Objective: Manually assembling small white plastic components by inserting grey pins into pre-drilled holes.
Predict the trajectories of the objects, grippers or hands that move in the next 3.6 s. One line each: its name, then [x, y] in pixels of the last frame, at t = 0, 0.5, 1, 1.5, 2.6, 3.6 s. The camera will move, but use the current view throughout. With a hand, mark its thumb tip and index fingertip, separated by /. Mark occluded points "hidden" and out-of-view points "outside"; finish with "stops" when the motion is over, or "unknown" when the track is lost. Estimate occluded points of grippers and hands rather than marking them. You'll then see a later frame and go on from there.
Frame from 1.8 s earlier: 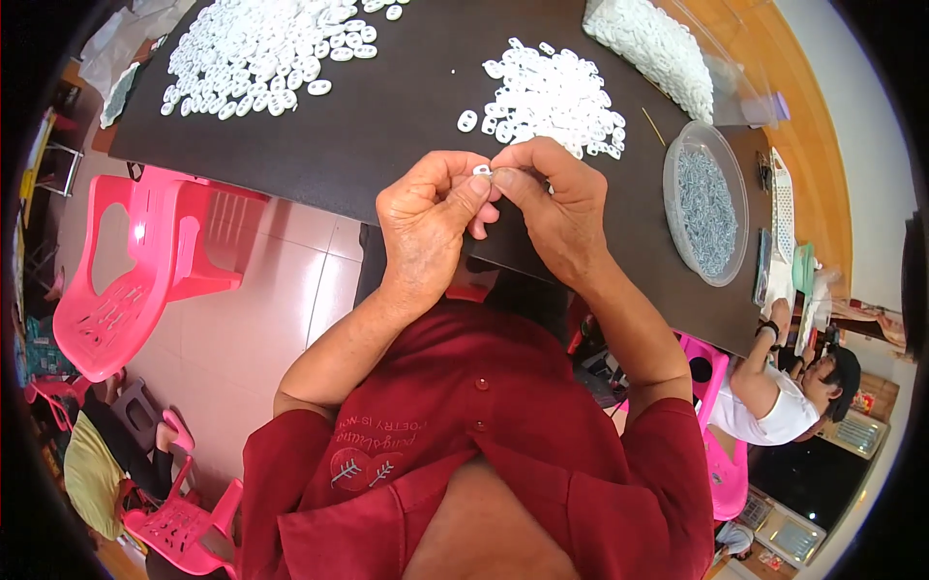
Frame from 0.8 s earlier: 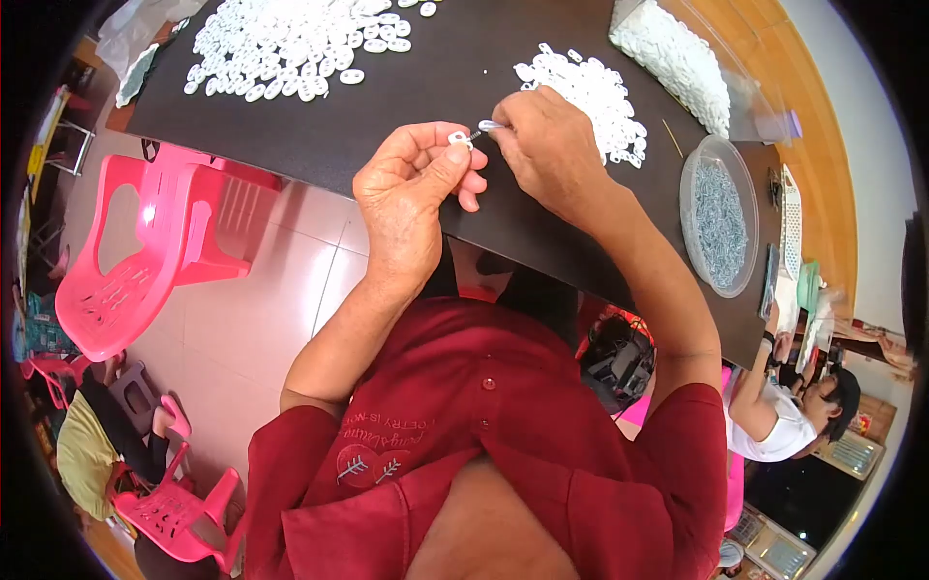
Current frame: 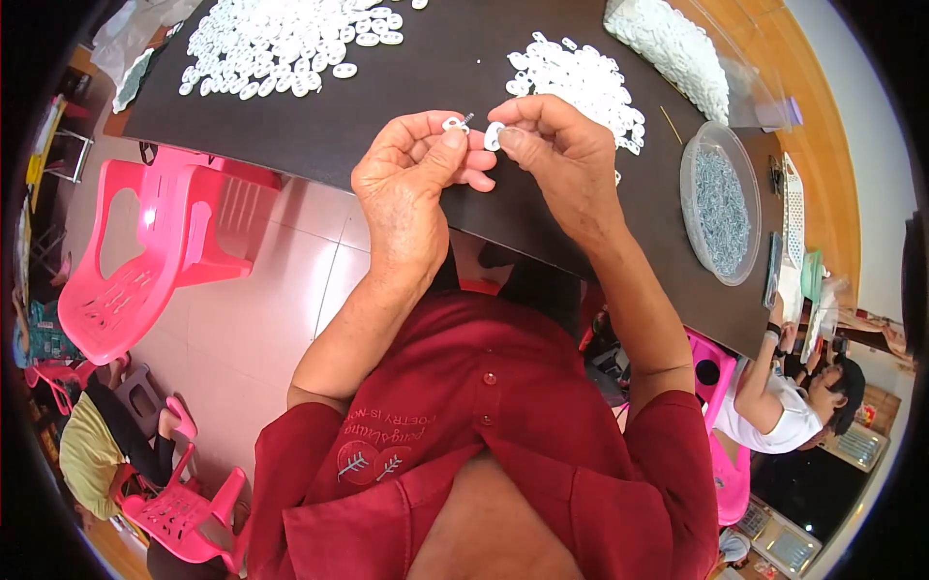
white two-hole plastic insert: [454, 126] [456, 127] [459, 128] [468, 135] hidden [483, 145]
white oval plastic shell: [493, 136] [495, 136] [497, 144] [520, 131] [503, 126] [491, 137]
right hand: [501, 140]/[495, 121] [499, 140]/[495, 115] [504, 145]/[502, 126] [528, 130]/[529, 118] [516, 129]/[512, 110] [513, 142]/[501, 125]

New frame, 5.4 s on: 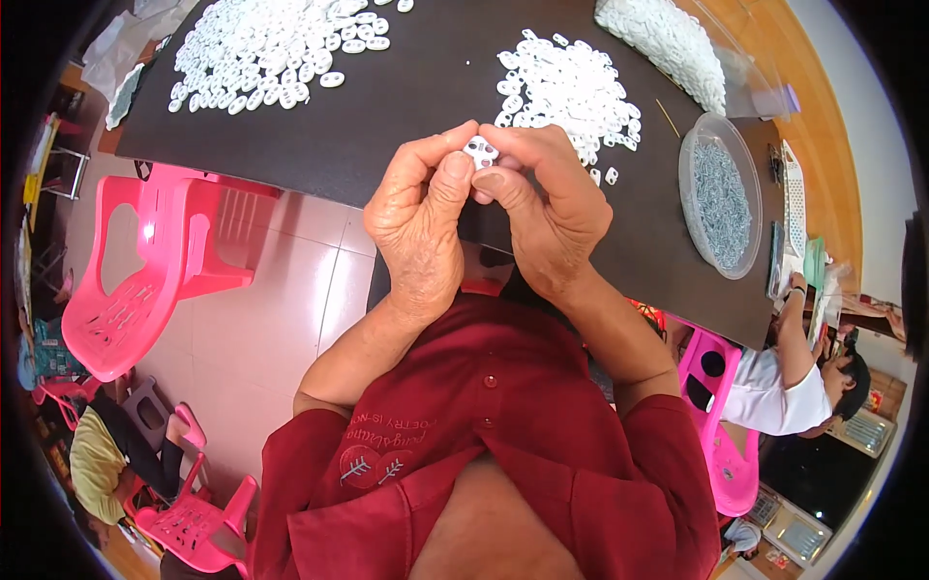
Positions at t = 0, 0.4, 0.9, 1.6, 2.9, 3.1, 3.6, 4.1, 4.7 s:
white oval plastic shell: [482, 151] [477, 151] [477, 164] [499, 159] hidden hidden hidden hidden hidden
left hand: [463, 153]/[468, 128] [452, 152]/[459, 129] [455, 166]/[464, 145] [473, 167]/[483, 133] [487, 125]/[485, 115] [481, 136]/[485, 122] [489, 148]/[484, 141] [527, 147]/[523, 145] [529, 160]/[535, 155]
right hand: [488, 171]/[489, 132] [486, 168]/[490, 132] [483, 174]/[489, 144] [511, 171]/[515, 143] [726, 173]/[728, 164] [701, 178]/[701, 167] [684, 150]/[685, 151] [708, 155]/[710, 151] [554, 168]/[558, 145]

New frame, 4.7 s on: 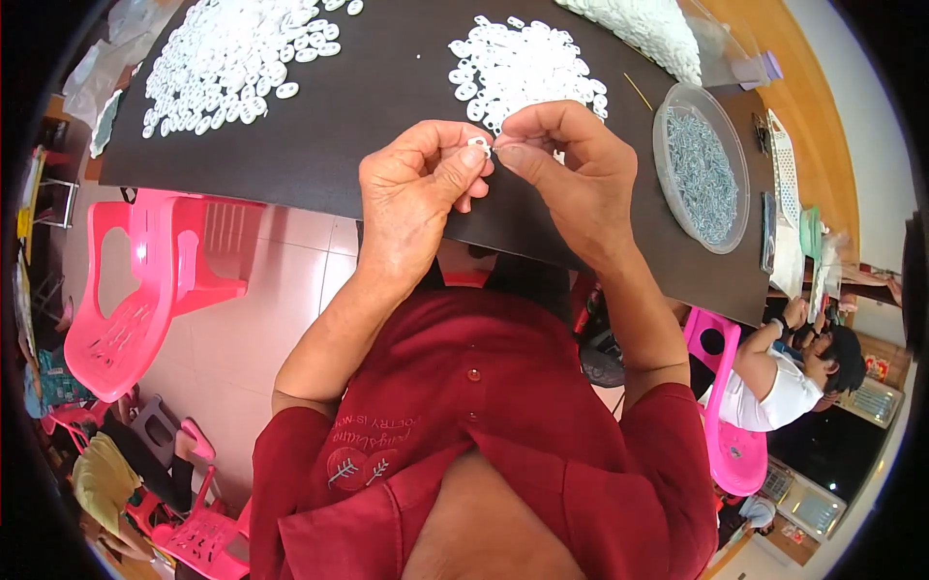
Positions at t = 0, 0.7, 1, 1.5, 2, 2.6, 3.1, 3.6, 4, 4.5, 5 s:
white two-hole plastic insert: [479, 146] [468, 157] [458, 151] [456, 152] [435, 143] [430, 145] [431, 144] [429, 145] [428, 142] stops
small grey metal pin: [493, 145] [479, 152] [472, 150] [467, 151] [450, 139] stops
white oval plastic shell: hidden [475, 109] [475, 109] [475, 109] [475, 109] [475, 109] [440, 95] [437, 106] [434, 102] [452, 136] [457, 132]
white oval plastic shell: hidden [464, 90] [464, 90] [464, 90] [464, 90] [464, 90] [464, 90] [432, 84] stops
left hand: [479, 146]/[487, 140] [470, 163]/[472, 157] [460, 153]/[465, 145] [458, 153]/[466, 148] [433, 142]/[440, 136] [427, 147]/[435, 136] [426, 147]/[437, 137] [424, 146]/[433, 134] [421, 145]/[431, 133] [426, 133]/[434, 124] [428, 133]/[438, 126]
right hand: [508, 152]/[510, 127] [486, 154]/[489, 133] [484, 149]/[483, 130] [478, 152]/[471, 147] [547, 100]/[538, 85] [461, 87]/[453, 79] [462, 93]/[453, 83] [461, 107]/[449, 97] [450, 108]/[450, 98] [463, 130]/[462, 133] [464, 132]/[459, 115]

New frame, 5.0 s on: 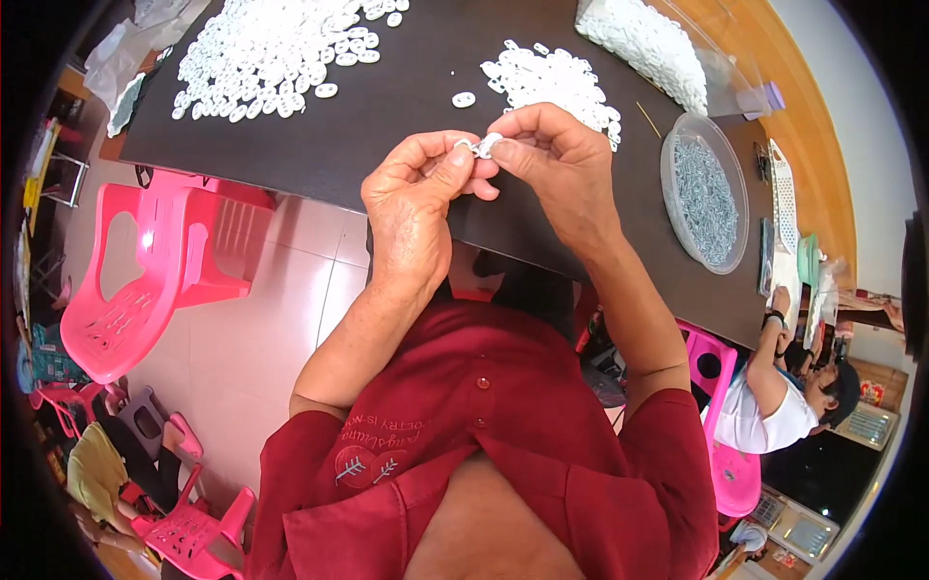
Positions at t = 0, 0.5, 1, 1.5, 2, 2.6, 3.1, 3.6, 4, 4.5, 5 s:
white two-hole plastic insert: [464, 146] [469, 149] [469, 154] [466, 153] [471, 153] [478, 146] [487, 149] [497, 154] [500, 161] stops
white oval plastic shell: [489, 145] [500, 135] [492, 137] [486, 140] [477, 144] [482, 143] [491, 146] [502, 153] [504, 160] stops
left hand: [463, 143]/[472, 138] [469, 152]/[468, 137] [474, 155]/[473, 144] [469, 154]/[469, 143] [474, 154]/[468, 131] [472, 149]/[472, 127] [473, 140]/[477, 131] [482, 149]/[488, 132] [482, 158]/[491, 147] [485, 156]/[494, 141] [477, 162]/[489, 152]
right hand: [495, 145]/[491, 130] [509, 136]/[498, 118] [501, 134]/[488, 118] [499, 139]/[487, 122] [496, 144]/[486, 131] [499, 157]/[487, 132] [494, 165]/[498, 125] [500, 170]/[511, 138] [501, 172]/[515, 142] [504, 176]/[517, 146] [501, 175]/[514, 149]

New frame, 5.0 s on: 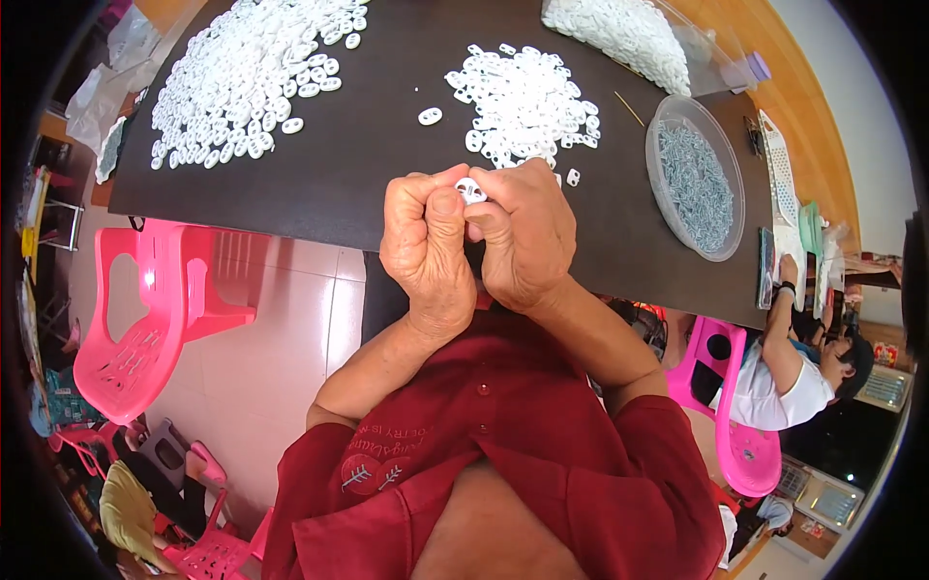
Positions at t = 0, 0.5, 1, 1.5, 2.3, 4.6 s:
white two-hole plastic insert: [467, 191] [506, 178] hidden hidden hidden hidden
white oval plastic shell: [470, 190] [509, 179] hidden hidden hidden hidden
white oval plastic shell: [430, 116] [430, 116] [430, 116] [447, 141] [477, 189] [464, 193]
left hand: [443, 189]/[456, 176] [475, 187]/[489, 161] [407, 103]/[406, 86] [429, 130]/[425, 124] [486, 189]/[480, 177] [471, 193]/[469, 186]
right hand: [469, 200]/[479, 172] [525, 190]/[528, 167] [702, 6]/outside [707, 140]/[708, 127] [661, 182]/[662, 173] [669, 174]/[672, 175]

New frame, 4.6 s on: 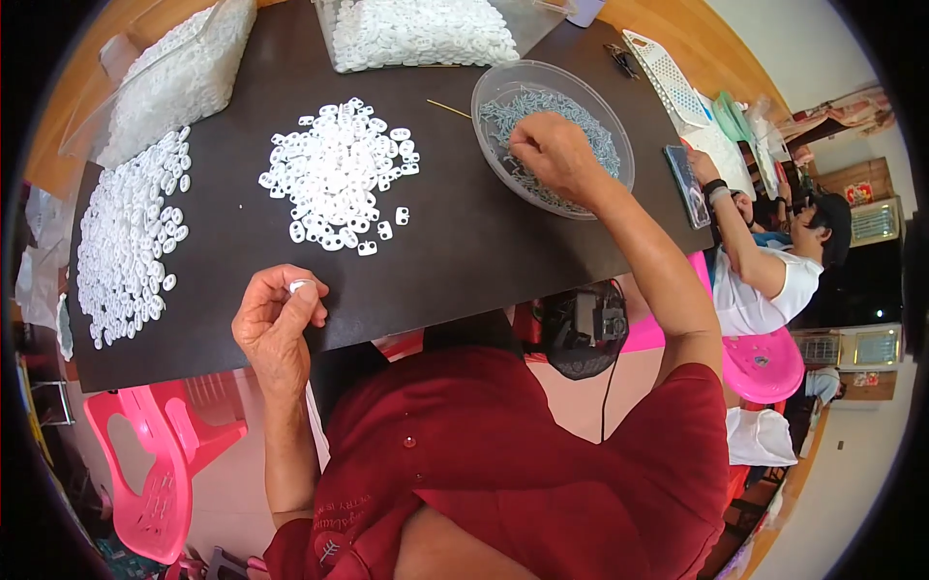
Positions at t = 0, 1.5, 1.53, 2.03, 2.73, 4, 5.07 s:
white oval plastic shell: [299, 286] [298, 285] [298, 286] [298, 287] [299, 278] hidden [266, 262]
small grey metal pin: hidden hidden hidden [510, 146] [476, 167] [393, 229] [385, 241]
left hand: [306, 282]/[303, 275] [306, 283]/[303, 275] [306, 283]/[303, 275] [305, 284]/[303, 277] [308, 279]/[306, 265] [270, 250]/[271, 243] [343, 252]/[342, 254]
right hand: [521, 148]/[524, 148] [524, 144]/[521, 131] [524, 144]/[522, 130] [525, 145]/[520, 141] [488, 159]/[485, 152] [405, 225]/[405, 214] [397, 240]/[395, 230]

